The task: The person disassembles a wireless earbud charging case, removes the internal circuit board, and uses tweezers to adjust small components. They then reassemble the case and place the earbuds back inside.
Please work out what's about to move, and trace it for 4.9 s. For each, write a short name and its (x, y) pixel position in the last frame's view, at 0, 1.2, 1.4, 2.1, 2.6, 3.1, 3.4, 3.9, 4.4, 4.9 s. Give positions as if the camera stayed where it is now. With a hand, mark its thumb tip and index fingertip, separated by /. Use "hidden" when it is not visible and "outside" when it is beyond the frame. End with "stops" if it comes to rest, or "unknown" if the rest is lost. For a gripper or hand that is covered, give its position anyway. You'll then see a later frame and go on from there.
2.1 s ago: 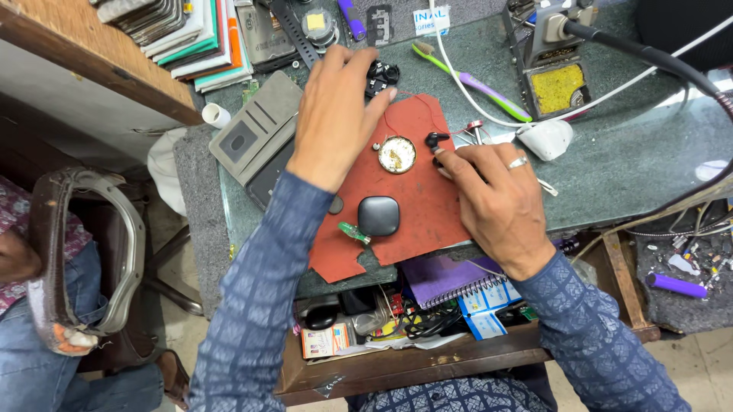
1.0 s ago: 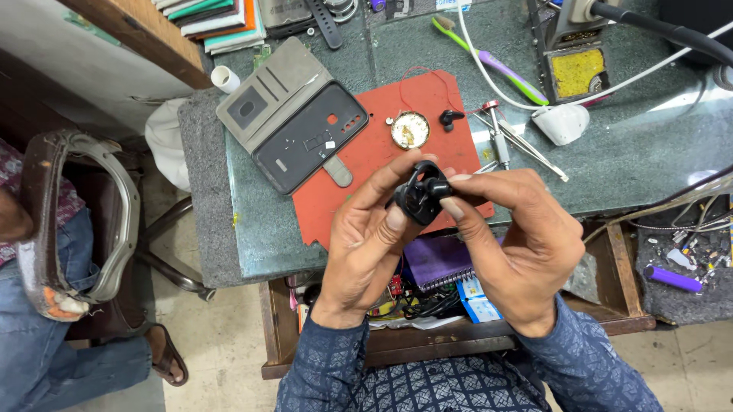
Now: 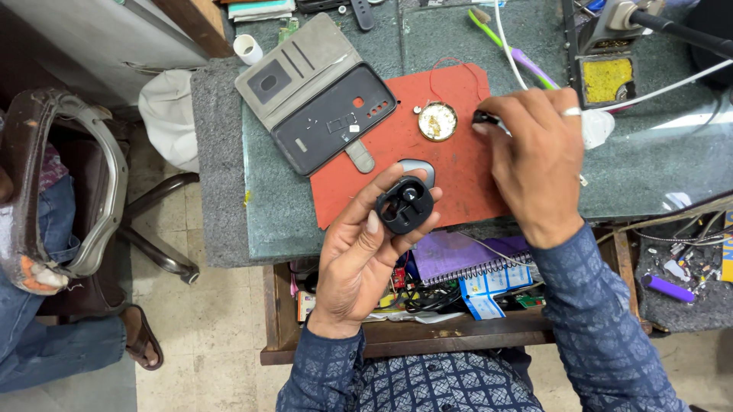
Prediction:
black inner tray of earbud case: (404, 206) (461, 291) (479, 260) (485, 208) (465, 191) (465, 195) stops
black earbud: (410, 197) (469, 284) hidden hidden hidden hidden hidden hidden hidden hidden
black earbud: (483, 118) (453, 282) hidden hidden hidden hidden hidden hidden hidden hidden
black charging case shell with lid: (417, 173) (417, 173) (417, 173) (413, 180) (413, 183) (417, 171) (420, 173) (419, 175) (419, 177) (414, 190)
small green circuit board: (386, 198) (386, 198) (386, 198) (407, 196) (437, 188) (438, 189) (441, 194) (436, 195) (440, 197) (444, 204)
left hand: (375, 213)/(401, 171) (436, 297)/(454, 256) (396, 252)/(387, 211) (411, 206)/(415, 184) (433, 198)/(427, 175) (429, 203)/(421, 182) (434, 211)/(425, 192) (430, 214)/(421, 193) (437, 221)/(434, 199) (435, 233)/(441, 207)
right hand: (484, 121)/(483, 104) (463, 320)/(481, 266) (468, 287)/(501, 232) (476, 246)/(494, 176) (453, 223)/(474, 162) (451, 227)/(480, 168) (456, 232)/(489, 172) (453, 233)/(484, 171) (452, 231)/(481, 179) (462, 232)/(479, 180)

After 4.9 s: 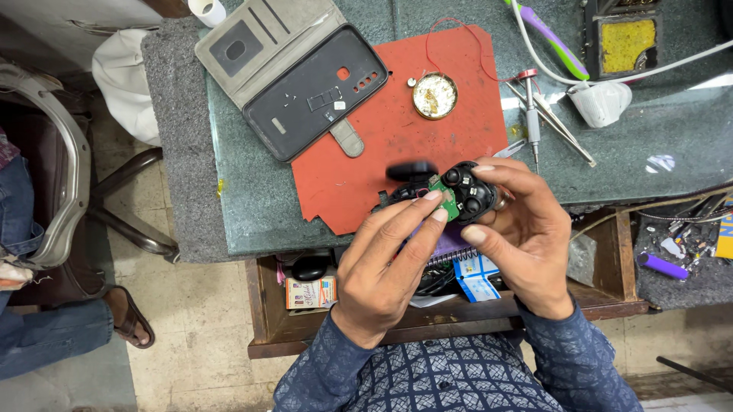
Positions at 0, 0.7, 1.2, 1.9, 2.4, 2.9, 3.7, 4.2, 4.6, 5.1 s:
black inner tray of earbud case: (467, 192) (457, 194) (421, 198) (403, 198) (435, 241) (444, 248) (445, 253) (447, 255) (446, 255) (443, 246)
black charging case shell with lid: (409, 181) (400, 165) (419, 168) (433, 201) (446, 270) (451, 266) (427, 222) (425, 221) (424, 220) (453, 266)
small green circuit board: (443, 198) (438, 206) (449, 214) (465, 226) (456, 251) (453, 251) (461, 253) (462, 253) (464, 251) (458, 249)
left hand: (435, 233)/(442, 206) (428, 221)/(423, 205) (429, 218)/(417, 163) (397, 219)/(384, 165) (428, 270)/(422, 214) (435, 275)/(437, 225) (440, 277)/(442, 233) (443, 282)/(444, 238) (444, 282)/(446, 236) (442, 275)/(432, 216)
right hand: (463, 228)/(482, 171) (464, 223)/(469, 170) (447, 203)/(444, 164) (484, 229)/(489, 223) (470, 248)/(473, 241) (473, 248)/(477, 242) (473, 250)/(481, 244) (472, 252)/(481, 244) (475, 249)/(485, 242) (474, 251)/(482, 234)

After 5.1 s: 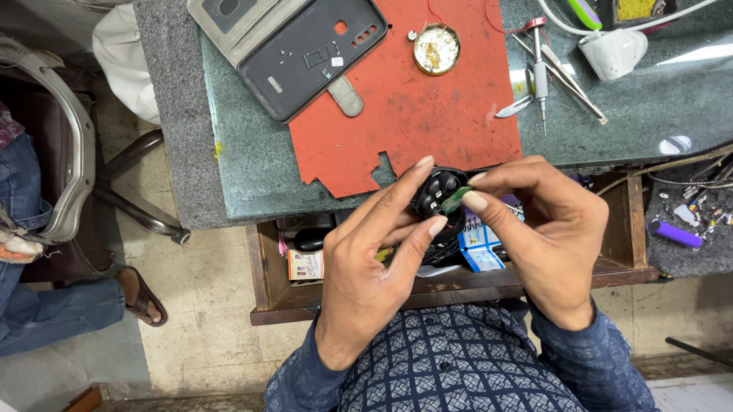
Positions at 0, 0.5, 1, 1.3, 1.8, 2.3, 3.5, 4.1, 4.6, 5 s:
black inner tray of earbud case: (439, 192) (442, 189) (439, 191) (441, 195) (441, 192) (446, 198) (406, 171) (433, 189) (426, 174) (441, 100)
black earbud: hidden hidden hidden hidden hidden hidden (412, 167) (439, 187) (434, 167) (452, 96)
black earbud: hidden hidden hidden hidden hidden hidden (395, 180) (422, 186) (416, 169) (432, 97)
black charging case shell with lid: (451, 220) (450, 221) (448, 224) (447, 230) hidden hidden (440, 163) (447, 177) (453, 188) (458, 147)
left hand: (439, 224)/(427, 160) (447, 218)/(433, 156) (443, 217)/(432, 160) (443, 224)/(436, 165) (444, 217)/(431, 151) (440, 215)/(433, 160) (410, 195)/(398, 144) (433, 206)/(406, 138) (436, 184)/(401, 119) (447, 114)/(407, 58)
right hand: (472, 202)/(480, 183) (472, 196)/(479, 181) (467, 199)/(475, 184) (468, 202)/(479, 184) (463, 205)/(471, 180) (468, 213)/(478, 183) (431, 217)/(420, 202) (439, 212)/(436, 161) (435, 215)/(438, 140) (546, 55)/(564, 4)

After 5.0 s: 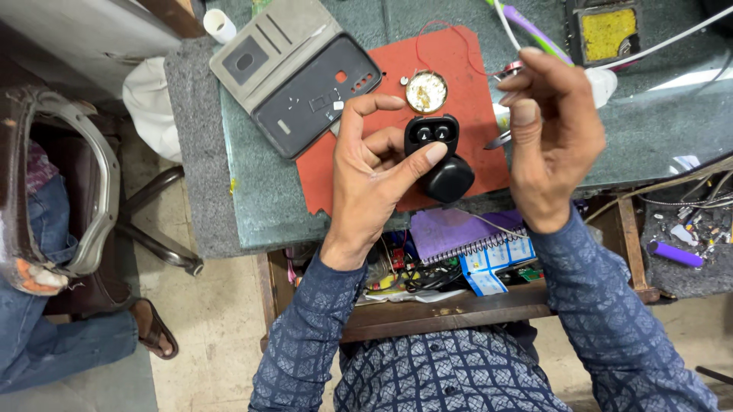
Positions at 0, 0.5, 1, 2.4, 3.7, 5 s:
black inner tray of earbud case: (431, 137) (428, 150) (427, 155) (424, 158) (446, 153) (442, 154)
black earbud: (441, 134) (438, 147) (437, 151) (434, 154) (458, 145) hidden
black earbud: (423, 135) (421, 148) (420, 153) (417, 156) (445, 148) (446, 156)
black charging case shell with lid: (449, 179) (448, 183) (443, 189) (440, 190) (454, 194) hidden
left hand: (437, 150)/(400, 103) (432, 165)/(403, 112) (435, 171)/(423, 125) (433, 172)/(424, 127) (444, 179)/(434, 124) (440, 177)/(436, 141)
right hand: (518, 99)/(531, 56) (549, 105)/(543, 79) (530, 119)/(519, 99) (469, 156)/(476, 140) (445, 169)/(475, 131) (445, 172)/(461, 142)

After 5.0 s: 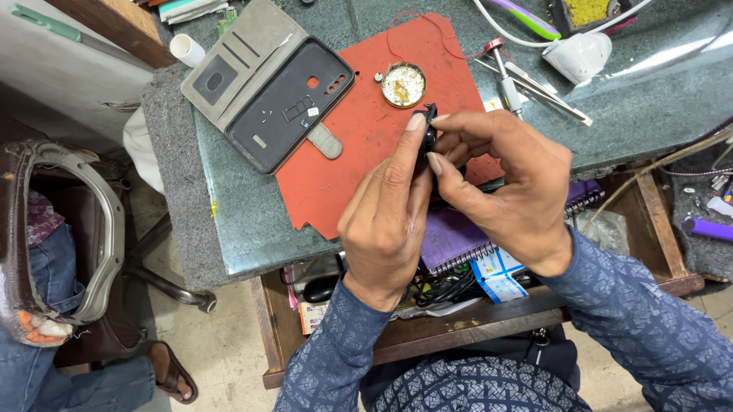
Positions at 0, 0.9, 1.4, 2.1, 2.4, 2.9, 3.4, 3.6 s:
black inner tray of earbud case: (425, 135) (405, 125) (391, 122) stops
black earbud: hidden (410, 113) (390, 112) stops
black earbud: (431, 137) (484, 90) (478, 92) (485, 91) (459, 130) (396, 180) (385, 186) (387, 187)
black charging case shell with lid: hidden (440, 163) (440, 163) (448, 122) stops
left hand: (429, 165)/(414, 119) (412, 149)/(378, 103) (429, 166)/(386, 101) (465, 163)/(456, 79) (464, 171)/(445, 102) (401, 191)/(394, 166) (398, 205)/(379, 177) (401, 208)/(379, 180)
right hand: (434, 158)/(445, 119) (492, 112)/(491, 76) (491, 115)/(484, 75) (509, 104)/(482, 74) (490, 140)/(463, 118) (545, 53)/(546, 55) (523, 118)/(517, 97) (506, 137)/(504, 110)

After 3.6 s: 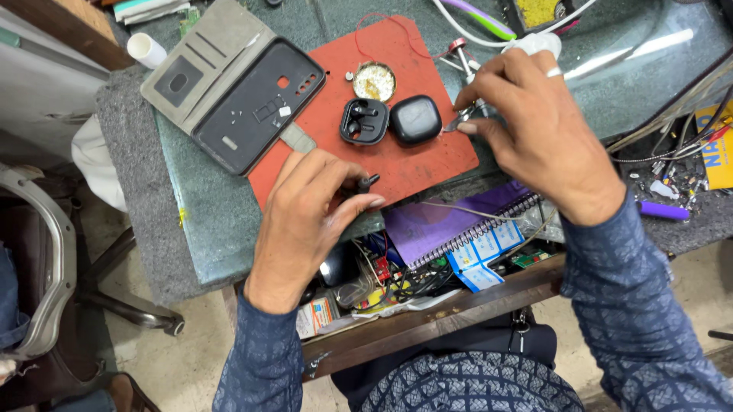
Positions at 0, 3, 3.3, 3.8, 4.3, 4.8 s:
black earbud: (364, 183) (349, 181) (354, 183) (359, 178) stops
scalpel with metal handle: hidden hidden (420, 139) (473, 154) (448, 182) (444, 191)
small loose scalpel blade: (458, 119) (450, 92) stops
left hand: (380, 203)/(356, 177) (362, 197)/(339, 179) (367, 199)/(343, 182) (371, 193)/(348, 175) stops

